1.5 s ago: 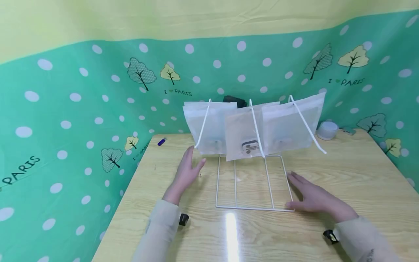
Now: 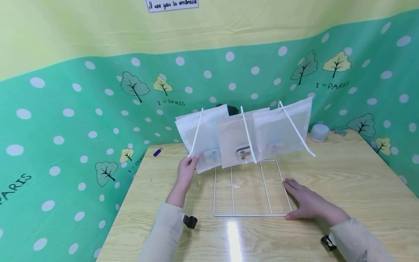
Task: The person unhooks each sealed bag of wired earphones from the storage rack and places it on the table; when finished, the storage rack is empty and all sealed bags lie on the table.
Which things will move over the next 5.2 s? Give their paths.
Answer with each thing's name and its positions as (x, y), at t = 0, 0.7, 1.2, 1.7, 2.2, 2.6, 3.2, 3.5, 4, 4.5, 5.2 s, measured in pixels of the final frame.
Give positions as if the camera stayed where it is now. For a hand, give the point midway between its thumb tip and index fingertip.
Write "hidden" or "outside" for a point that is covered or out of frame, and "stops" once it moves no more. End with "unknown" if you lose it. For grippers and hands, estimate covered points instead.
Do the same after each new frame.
white sealed bag with pale blue earphone case: (204, 140) (201, 148) (201, 161) (197, 177) (191, 186) (170, 182) (147, 176) (161, 187) (179, 191) (189, 188) (193, 189)
left hand: (196, 156) (185, 163) (183, 177) (177, 193) (170, 204) (151, 201) (128, 189) (140, 195) (158, 194) (169, 191) (167, 191)

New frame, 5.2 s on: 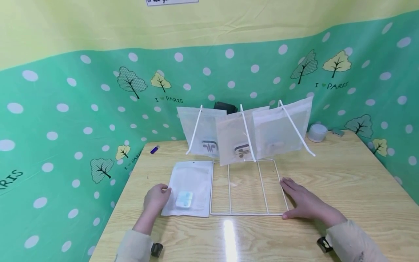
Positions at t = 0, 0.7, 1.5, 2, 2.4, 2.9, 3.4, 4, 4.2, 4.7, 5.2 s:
white sealed bag with dark earphone case: (200, 132) (200, 132) (200, 132) (207, 134) (210, 137) (209, 141) (209, 155) (209, 179) (213, 183) (208, 195) (201, 206)
left hand: (164, 190) (177, 166) (189, 151) (192, 149) (192, 154) (189, 156) (184, 164) (179, 182) (178, 186) (171, 199) (161, 207)

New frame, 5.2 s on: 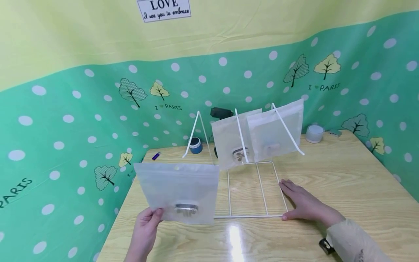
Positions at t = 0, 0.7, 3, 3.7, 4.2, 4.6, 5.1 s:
white sealed bag with dark earphone case: (179, 193) (120, 181) (149, 195) stops
left hand: (160, 209) (123, 198) (126, 205) (131, 203) (185, 197) (215, 207) (217, 206)

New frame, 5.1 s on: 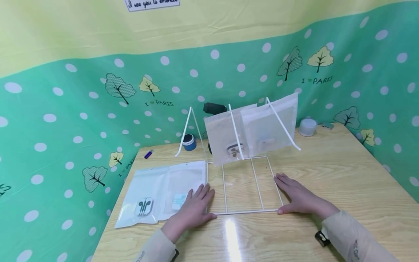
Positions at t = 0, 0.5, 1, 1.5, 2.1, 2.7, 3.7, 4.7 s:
white sealed bag with white earphone case: (269, 127) (269, 127) (269, 127) (269, 127) (269, 127) (269, 127) (268, 128) (276, 134)

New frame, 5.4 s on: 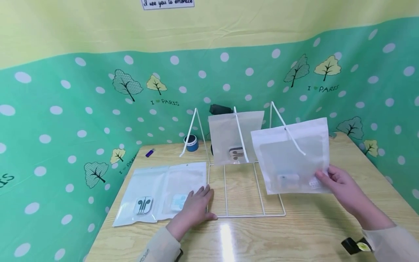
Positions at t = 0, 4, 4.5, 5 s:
white sealed bag with white earphone case: (293, 158) (304, 184) stops
right hand: (313, 171) (331, 186) (329, 192) (332, 196)

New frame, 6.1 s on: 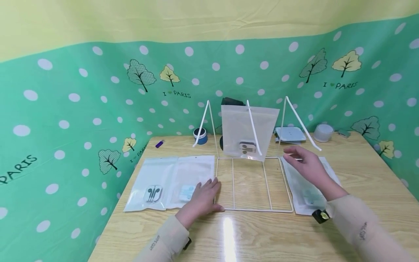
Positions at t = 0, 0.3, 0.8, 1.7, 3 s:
right hand: (284, 153) (272, 146) (262, 141) (262, 147) unknown

